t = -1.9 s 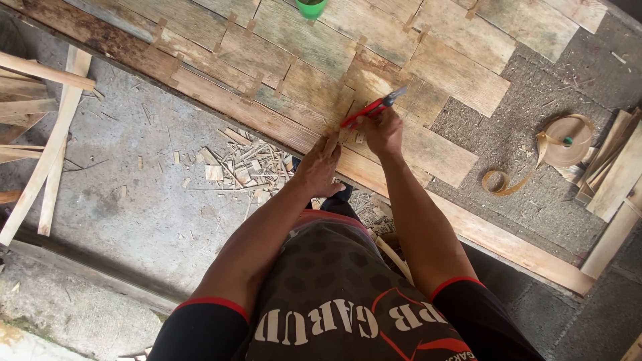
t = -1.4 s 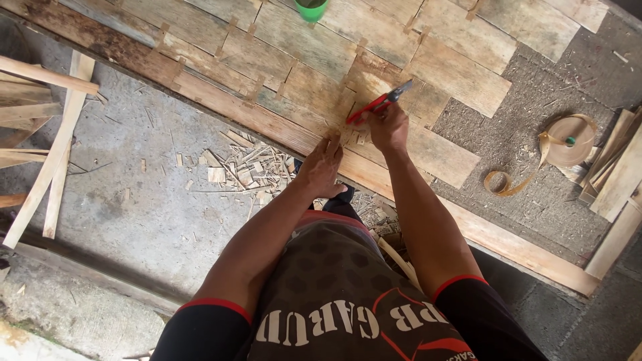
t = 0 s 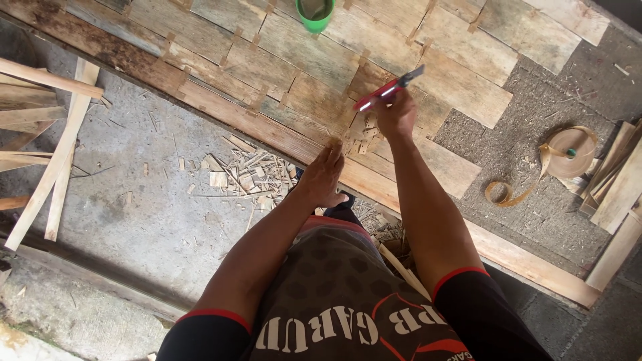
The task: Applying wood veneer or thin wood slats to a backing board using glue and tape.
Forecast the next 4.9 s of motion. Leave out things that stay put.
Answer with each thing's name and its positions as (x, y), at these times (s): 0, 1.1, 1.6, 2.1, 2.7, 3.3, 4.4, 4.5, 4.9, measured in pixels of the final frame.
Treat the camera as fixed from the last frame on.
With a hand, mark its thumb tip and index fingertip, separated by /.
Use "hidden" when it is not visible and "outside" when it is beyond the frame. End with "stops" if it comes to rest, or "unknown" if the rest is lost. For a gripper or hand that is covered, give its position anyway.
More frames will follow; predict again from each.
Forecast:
red utility knife: (388, 89) (406, 87) (393, 82) (387, 82) (378, 66) stops
left hand: (347, 198)/(339, 150) (325, 195)/(343, 155) (335, 194)/(340, 149) stops
right hand: (377, 96)/(385, 95) (385, 95)/(395, 92) (375, 92)/(386, 89) (373, 91)/(383, 86) (363, 75)/(374, 72) stops

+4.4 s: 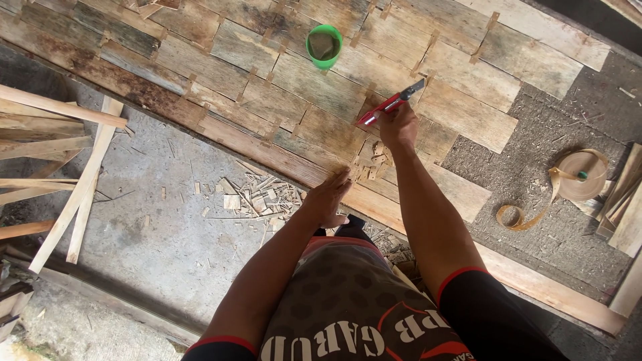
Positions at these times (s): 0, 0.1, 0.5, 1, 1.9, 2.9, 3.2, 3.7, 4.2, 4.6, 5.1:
red utility knife: (390, 102) (388, 104) (389, 103) (378, 110) (324, 116) (336, 89) (336, 90) (368, 88) (398, 77) (400, 76) (394, 80)
left hand: (345, 221)/(349, 180) (345, 222)/(349, 179) (345, 222)/(349, 179) (347, 221)/(348, 180) (329, 201)/(319, 173) (301, 165)/(246, 175) (303, 165)/(246, 173) (300, 163)/(246, 173) (289, 155)/(252, 172) (290, 149)/(250, 166) (295, 161)/(247, 172)
right hand: (374, 114)/(385, 112) (374, 114)/(385, 112) (372, 112)/(383, 112) (362, 122)/(372, 119) (312, 121)/(316, 120) (324, 94)/(331, 96) (319, 96)/(327, 96) (354, 92)/(359, 97) (383, 81)/(392, 84) (384, 81)/(391, 83) (383, 87)/(390, 88)

